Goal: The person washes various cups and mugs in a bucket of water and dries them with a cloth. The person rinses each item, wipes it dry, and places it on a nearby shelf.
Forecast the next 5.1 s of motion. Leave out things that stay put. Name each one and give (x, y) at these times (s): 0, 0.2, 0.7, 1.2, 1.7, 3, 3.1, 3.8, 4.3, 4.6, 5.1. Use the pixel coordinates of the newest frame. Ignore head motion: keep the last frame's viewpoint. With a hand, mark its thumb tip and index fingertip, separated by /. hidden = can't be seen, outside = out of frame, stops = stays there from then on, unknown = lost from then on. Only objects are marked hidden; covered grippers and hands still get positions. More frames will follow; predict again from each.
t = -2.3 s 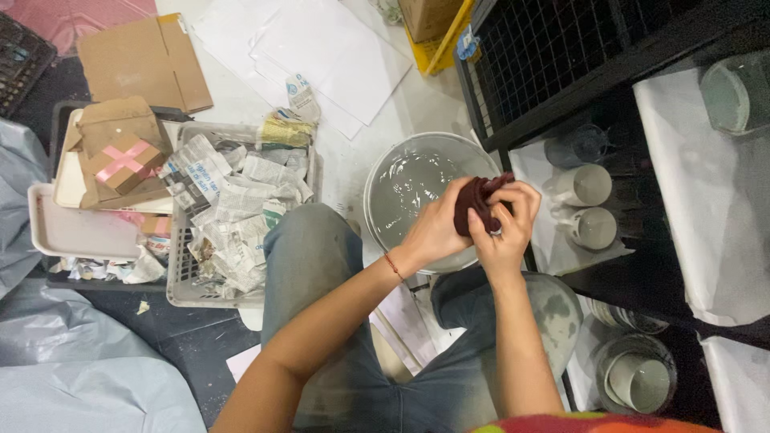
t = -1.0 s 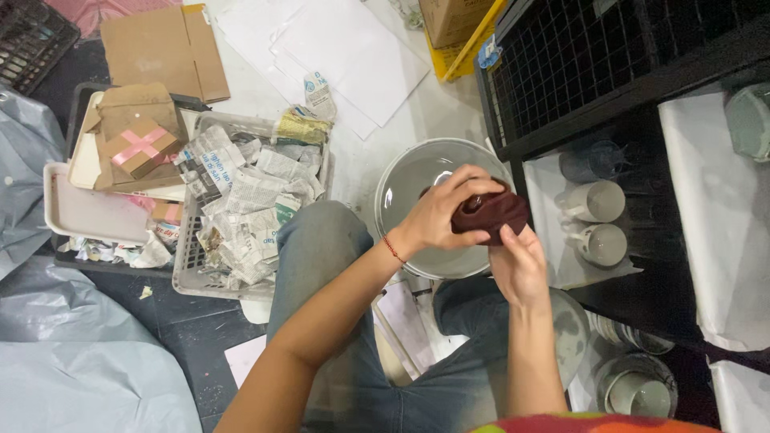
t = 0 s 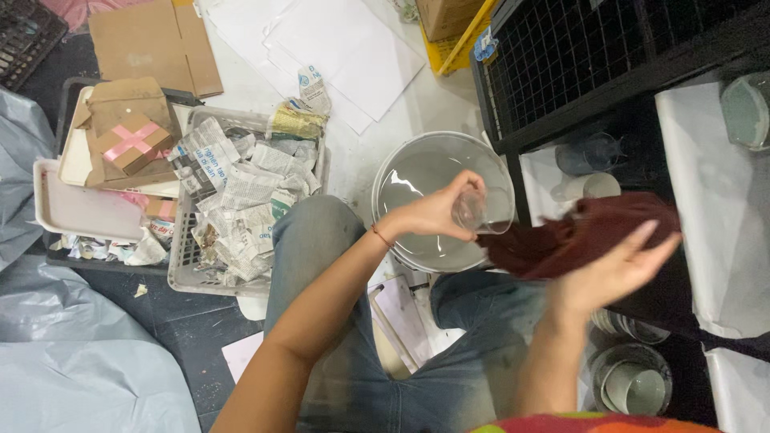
maroon cloth: (577, 237) (627, 227) (485, 218) (505, 219) (458, 246) (538, 202) (532, 195) (527, 204) (540, 195) (537, 195) (474, 195)
clear drinking glass: (484, 209) (487, 210) (481, 201) (479, 194) (480, 202) (483, 193) (485, 195) (516, 200) (502, 199) (504, 192) (502, 199)
left hand: (472, 239)/(482, 191) (484, 243)/(496, 191) (477, 173)/(481, 183) (476, 164)/(482, 172) (478, 181)/(470, 185) (464, 159)/(480, 170) (464, 161)/(486, 172) (469, 193)/(495, 220) (481, 204)/(485, 196) (499, 215)/(488, 177) (476, 214)/(478, 186)
right hand: (648, 226)/(657, 210) (656, 249)/(718, 247) (481, 237)/(498, 217) (507, 224)/(528, 212) (479, 211)/(472, 201) (585, 227)/(564, 205) (548, 234)/(548, 192) (529, 204)/(541, 192) (525, 202)/(537, 193) (520, 202)/(534, 191) (477, 212)/(471, 193)

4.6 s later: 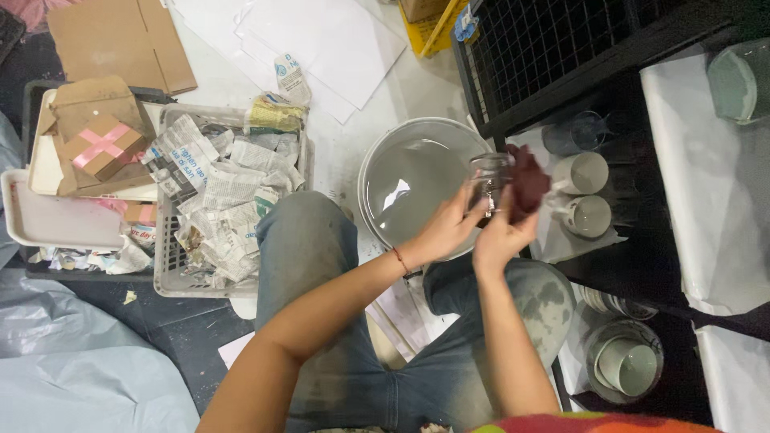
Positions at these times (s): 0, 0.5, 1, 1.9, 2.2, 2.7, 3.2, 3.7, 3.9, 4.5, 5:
maroon cloth: (525, 183) (461, 186) (507, 196) (534, 259) (560, 266) (537, 222) (537, 218) (545, 221) (539, 215) (480, 219) (468, 193)
clear drinking glass: (490, 183) (482, 187) (474, 192) (571, 217) (608, 237) (565, 181) (574, 178) (559, 168) stops
left hand: (487, 205)/(475, 167) (465, 204)/(465, 176) (459, 192)/(468, 175) (572, 223)/(558, 193) (603, 235)/(604, 209) (563, 174)/(544, 176) (567, 164)/(550, 166) (572, 172)/(552, 181) (547, 187)/(526, 180) (465, 210)/(477, 177) (441, 173)/(455, 173)
right hand: (507, 191)/(521, 178) (464, 204)/(457, 185) (521, 191)/(520, 198) (572, 239)/(556, 235) (604, 254)/(589, 247) (573, 196)/(557, 199) (579, 190)/(561, 191) (562, 199)/(571, 186) (526, 233)/(565, 186) (487, 211)/(485, 176) (470, 207)/(478, 184)

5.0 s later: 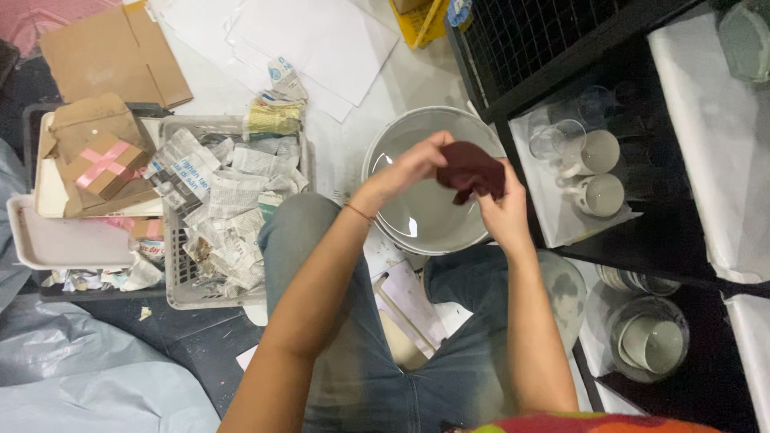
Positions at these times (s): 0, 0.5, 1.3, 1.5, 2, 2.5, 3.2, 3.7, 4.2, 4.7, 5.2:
maroon cloth: (470, 171) (475, 191) (454, 184) (450, 180) (463, 175) (471, 193) (437, 192) (437, 198) (506, 226) outside outside
left hand: (441, 153)/(456, 151) (472, 203)/(480, 203) (468, 208)/(451, 205) (450, 187)/(445, 180) (475, 198)/(465, 185) (484, 220)/(498, 222) (427, 196)/(427, 197) (433, 191)/(429, 194) (492, 228)/(500, 193) (583, 380)/(575, 364) outside/(557, 432)
right hand: (473, 185)/(481, 161) (499, 187)/(473, 147) (463, 173)/(464, 169) (458, 181)/(461, 174) (468, 174)/(472, 166) (473, 167)/(459, 155) (444, 195)/(447, 195) (432, 209)/(437, 210) (508, 239)/(521, 210) outside outside

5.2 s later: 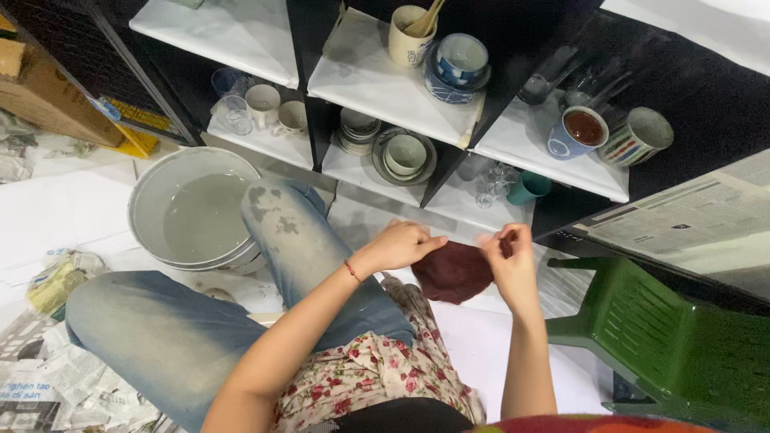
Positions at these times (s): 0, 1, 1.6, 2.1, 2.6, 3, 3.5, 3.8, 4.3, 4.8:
maroon cloth: (452, 271) (529, 197) (559, 177) (480, 195) (391, 74) (388, 117) stops
striped ceramic cup: (636, 136) (636, 136) (619, 128) (573, 186) (462, 192) (382, 154) (206, 157) (224, 198) (255, 213) (250, 217)
left hand: (450, 241)/(424, 252) (546, 168)/(549, 166) (586, 144)/(587, 120) (501, 167)/(510, 143) (392, 46)/(379, 18) (379, 93)/(380, 80) (213, 150)/(240, 146) (212, 185)/(236, 194) (240, 204)/(246, 212) (266, 223)/(257, 219)
right hand: (489, 235)/(503, 235) (585, 179)/(600, 163) (608, 133)/(622, 123) (556, 229)/(554, 218) (462, 232)/(466, 219) (399, 199)/(401, 184) (250, 185)/(244, 174) (232, 189)/(247, 194) (274, 209)/(278, 219) (267, 235)/(268, 232)

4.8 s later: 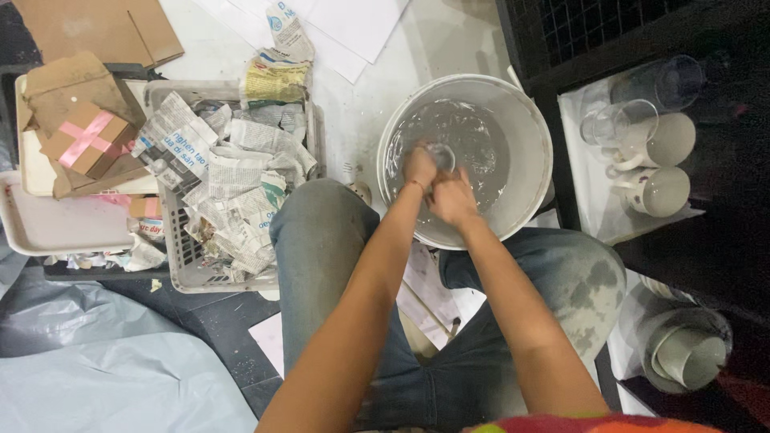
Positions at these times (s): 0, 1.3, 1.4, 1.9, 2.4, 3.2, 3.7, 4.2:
striped ceramic cup: (438, 161) (439, 177) (442, 166) (447, 163) (436, 147) (433, 159) (445, 178) (443, 169)
left hand: (431, 156)/(426, 139) (433, 158)/(428, 154) (432, 159)/(428, 154) (437, 160)/(431, 145) (428, 127)/(438, 140) (431, 137)/(436, 148) (442, 158)/(433, 159) (440, 145)/(430, 145)
right hand: (432, 191)/(434, 183) (450, 171)/(449, 161) (450, 173)/(450, 165) (456, 161)/(463, 147) (430, 184)/(436, 135) (421, 181)/(419, 171) (453, 149)/(444, 165) (456, 159)/(443, 160)

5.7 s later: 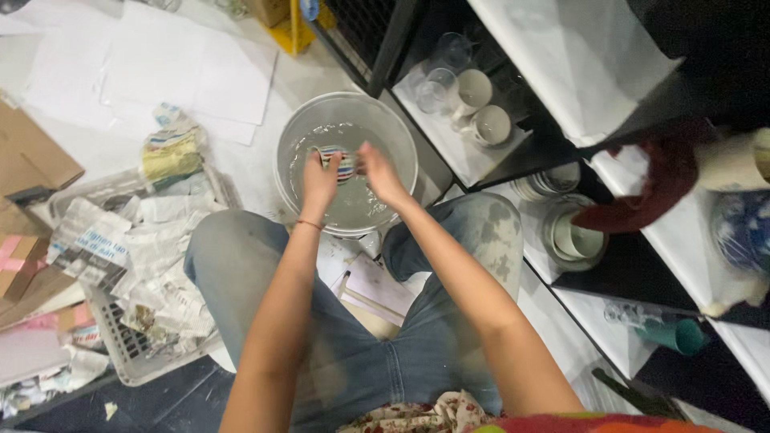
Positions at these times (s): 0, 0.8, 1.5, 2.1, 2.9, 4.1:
maroon cloth: (652, 183) (652, 158) (522, 188) (372, 170) (340, 157) (349, 151)
striped ceramic cup: (336, 165) (461, 158) hidden hidden (326, 150) (302, 139)
left hand: (341, 151)/(333, 156) (436, 144)/(450, 141) (496, 206)/(488, 163) (317, 165)/(359, 157) (291, 160)/(303, 143) (281, 144)/(306, 138)
right hand: (363, 152)/(358, 155) (643, 194)/(687, 187) (506, 243)/(528, 212) (354, 162)/(363, 125) (352, 136)/(341, 142) (335, 149)/(344, 112)

